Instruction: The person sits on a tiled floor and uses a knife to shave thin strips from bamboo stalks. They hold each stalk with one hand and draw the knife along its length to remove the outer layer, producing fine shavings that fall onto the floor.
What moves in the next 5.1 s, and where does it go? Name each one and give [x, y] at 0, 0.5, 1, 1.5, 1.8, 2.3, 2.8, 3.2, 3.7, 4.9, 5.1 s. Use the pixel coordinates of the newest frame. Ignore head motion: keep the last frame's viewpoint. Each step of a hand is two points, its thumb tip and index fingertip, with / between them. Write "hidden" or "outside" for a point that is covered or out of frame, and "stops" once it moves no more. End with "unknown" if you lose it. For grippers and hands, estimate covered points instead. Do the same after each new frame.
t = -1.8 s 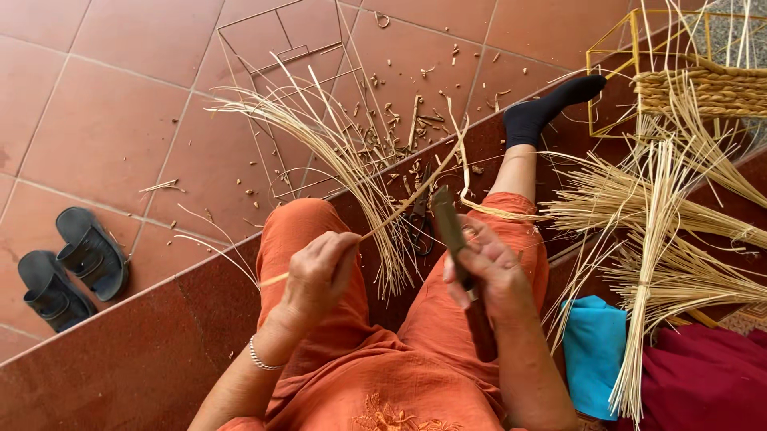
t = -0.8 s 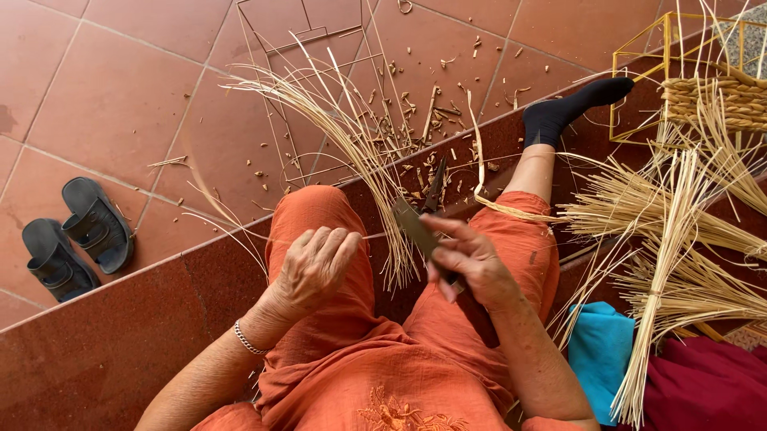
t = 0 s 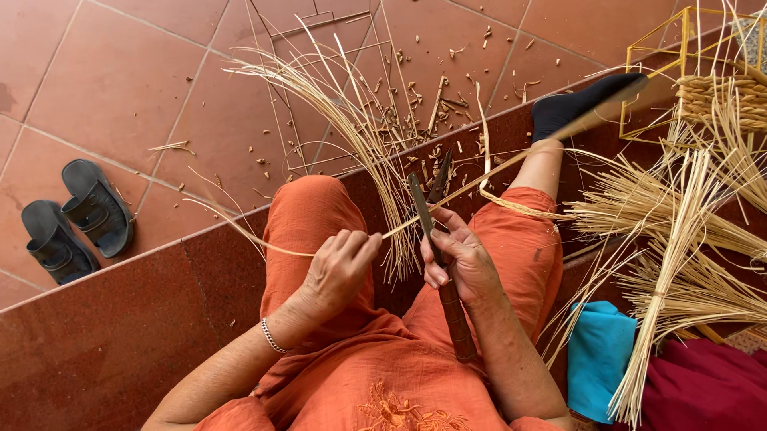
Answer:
knife with wooden handle: [440, 266] [427, 276] [446, 265] [457, 263] [472, 258] [507, 248] [546, 241] [575, 227] [522, 238] [492, 235] [501, 247]
long thin bamboo strip: [405, 225] [415, 230] [404, 253] [371, 276] [360, 281] [344, 282] [336, 279] [313, 279] [191, 217] hidden hidden
left hand: [372, 251]/[376, 232] [396, 243]/[398, 235] [389, 265]/[388, 260] [373, 281]/[374, 275] [359, 287]/[360, 280] [331, 289]/[335, 281] [309, 291]/[312, 283] [297, 285]/[301, 281] [190, 231]/[199, 229] [221, 181]/[219, 175] [351, 176]/[350, 167]
right hand: [440, 230]/[428, 210] [425, 249]/[417, 231] [443, 242]/[436, 238] [458, 241]/[452, 237] [476, 234]/[469, 231] [513, 225]/[507, 220] [554, 215]/[548, 212] [592, 208]/[585, 204] [526, 194]/[513, 187] [490, 202]/[487, 186] [509, 193]/[500, 181]

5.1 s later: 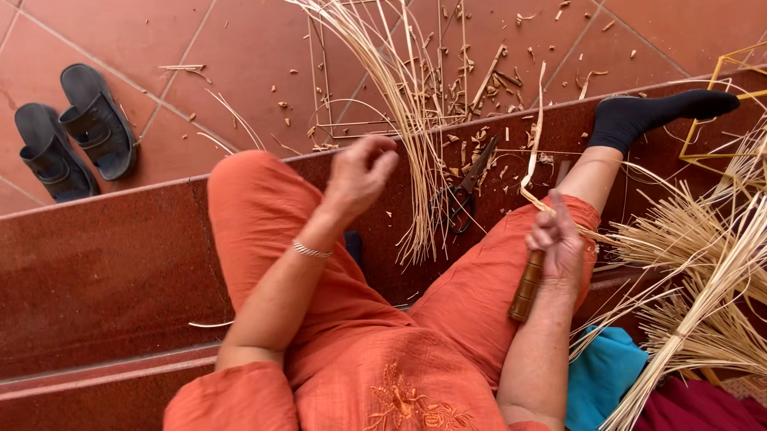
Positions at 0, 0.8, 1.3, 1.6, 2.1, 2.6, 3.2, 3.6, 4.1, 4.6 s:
knife with wooden handle: [533, 257] [531, 239] [506, 269] [519, 277] [548, 288] [503, 284] [539, 282] [560, 280] [600, 283] [597, 281]
thin pale bamboo strip: hidden [394, 133] [471, 183] [491, 227] [540, 224] [506, 246] [500, 253] [485, 257] [469, 254] [416, 244]
left hand: [395, 155]/[395, 144] [397, 121]/[401, 122] [456, 203]/[464, 199] [474, 237]/[480, 232] [464, 241]/[473, 239] [458, 255]/[465, 255] [411, 270]/[420, 267] [377, 272]/[388, 271] [299, 271]/[310, 268] [233, 251]/[246, 247]
right hand: [559, 204]/[550, 187] [542, 210]/[541, 192] [515, 248]/[506, 207] [522, 254]/[523, 218] [557, 263]/[554, 226] [507, 262]/[504, 245] [544, 262]/[543, 250] [569, 260]/[567, 249] [617, 263]/[617, 249] [614, 258]/[619, 241]

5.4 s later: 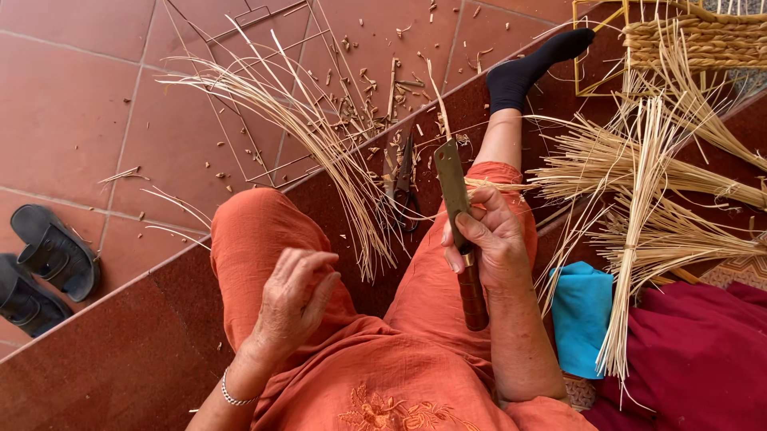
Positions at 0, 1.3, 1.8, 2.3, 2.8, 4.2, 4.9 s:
knife with wooden handle: [461, 235] [511, 228] [419, 265] [448, 248] [421, 268] [441, 247] [418, 265]
thin pale bamboo strip: hidden [306, 210] [362, 214] [386, 218] [406, 232] [420, 232] [425, 220]
left hand: [342, 275]/[338, 246] [289, 213]/[284, 198] [336, 215]/[331, 209] [361, 232]/[362, 222] [397, 243]/[398, 234] [386, 258]/[381, 256] [392, 249]/[395, 240]
right hand: [464, 217]/[468, 196] [523, 200]/[515, 188] [418, 237]/[396, 207] [448, 227]/[436, 195] [414, 248]/[405, 232] [439, 223]/[435, 221] [411, 245]/[404, 236]

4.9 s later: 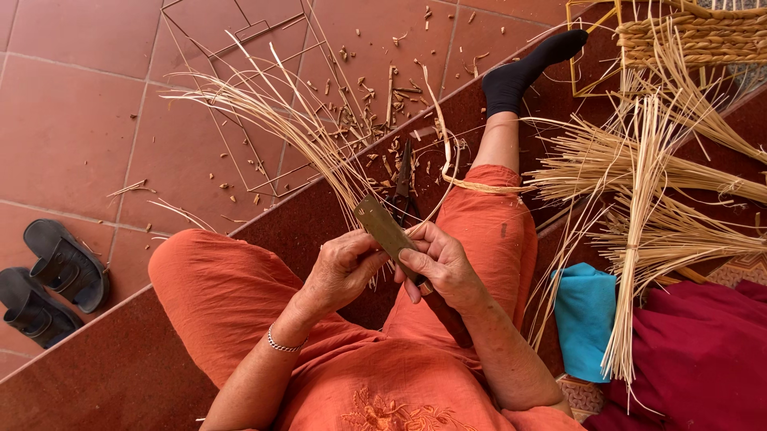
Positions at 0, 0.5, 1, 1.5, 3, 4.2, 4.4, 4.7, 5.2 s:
knife with wooden handle: [413, 271] [427, 261] [451, 248] [414, 274] [428, 273] [464, 246] [436, 264] [452, 254] [495, 243]
thin pale bamboo strip: [419, 225] [426, 225] [426, 222] [414, 213] [434, 229] [441, 226] [451, 219] [446, 226] [440, 228]
left hand: [387, 255]/[390, 246] [379, 264]/[379, 258] [359, 255]/[363, 252] [380, 246]/[382, 244] [396, 258]/[400, 250] [383, 264]/[388, 257] [403, 256]/[407, 247] [385, 264]/[389, 261] [355, 264]/[358, 263]
right hand: [406, 251]/[399, 242] [422, 238]/[420, 233] [448, 224]/[441, 210] [409, 262]/[415, 213] [421, 251]/[415, 244] [461, 223]/[462, 219] [431, 247]/[428, 239] [452, 235]/[450, 228] [495, 220]/[495, 214]

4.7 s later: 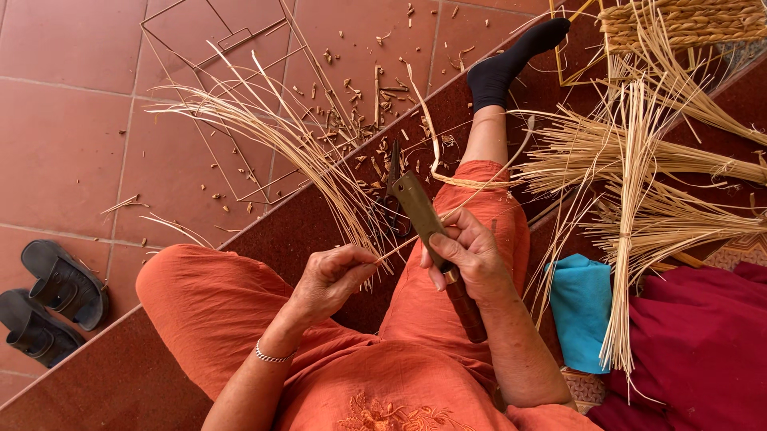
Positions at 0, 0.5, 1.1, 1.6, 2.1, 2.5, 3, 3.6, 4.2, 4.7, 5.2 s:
knife with wooden handle: [439, 255] [480, 241] [526, 227] [555, 225] [430, 260] [432, 259] [450, 250] [489, 230] [529, 212] [543, 215] [467, 234]
thin pale bamboo strip: [431, 226] [426, 229] [421, 220] [322, 160] [383, 236] [393, 248] [380, 263] [360, 275] [345, 281] [340, 259] [347, 267]
left hand: [373, 268]/[377, 265] [344, 269]/[347, 268] [319, 258]/[323, 252] [277, 208]/[280, 200] [390, 236]/[395, 241] [385, 255]/[390, 259] [368, 271]/[373, 275] [341, 286]/[348, 289] [325, 292]/[333, 295] [316, 274]/[325, 278] [326, 271]/[339, 270]
right hand: [437, 235]/[435, 228] [479, 218]/[479, 212] [531, 201]/[527, 195] [576, 195]/[568, 190] [419, 239]/[412, 218] [426, 235]/[421, 232] [446, 228]/[443, 225] [486, 207]/[482, 203] [531, 185]/[524, 180] [550, 200]/[532, 169] [463, 208]/[454, 184]

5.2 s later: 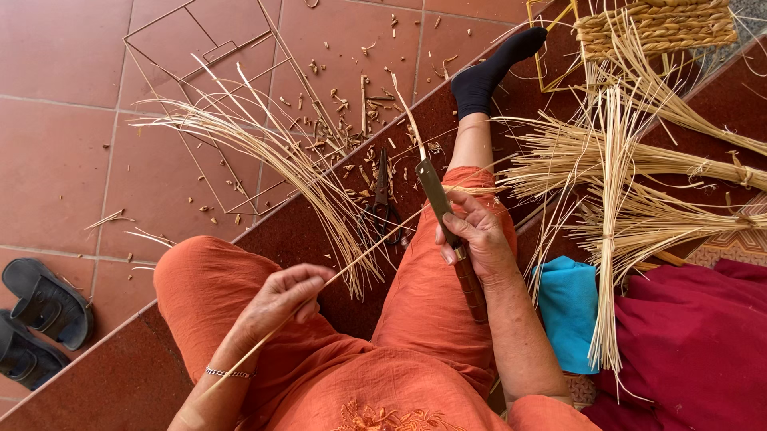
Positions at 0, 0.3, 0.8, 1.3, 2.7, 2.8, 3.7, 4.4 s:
knife with wooden handle: [453, 241] [441, 244] [413, 271] [459, 261] [400, 258] [401, 258] [420, 242] [444, 230]
thin pale bamboo strip: [336, 277] [297, 252] [286, 213] [329, 215] [354, 264] [355, 263] [341, 279] [318, 297]
left hand: [314, 282]/[328, 280] [293, 256]/[305, 237] [282, 208]/[296, 202] [328, 209]/[341, 202] [356, 265]/[362, 266] [354, 267]/[360, 268] [336, 285]/[342, 286] [310, 307]/[319, 306]
right hand: [448, 215]/[439, 191] [437, 215]/[434, 196] [412, 245]/[400, 222] [460, 230]/[438, 204] [390, 236]/[387, 234] [392, 235]/[391, 232] [413, 220]/[408, 217] [437, 205]/[434, 204]

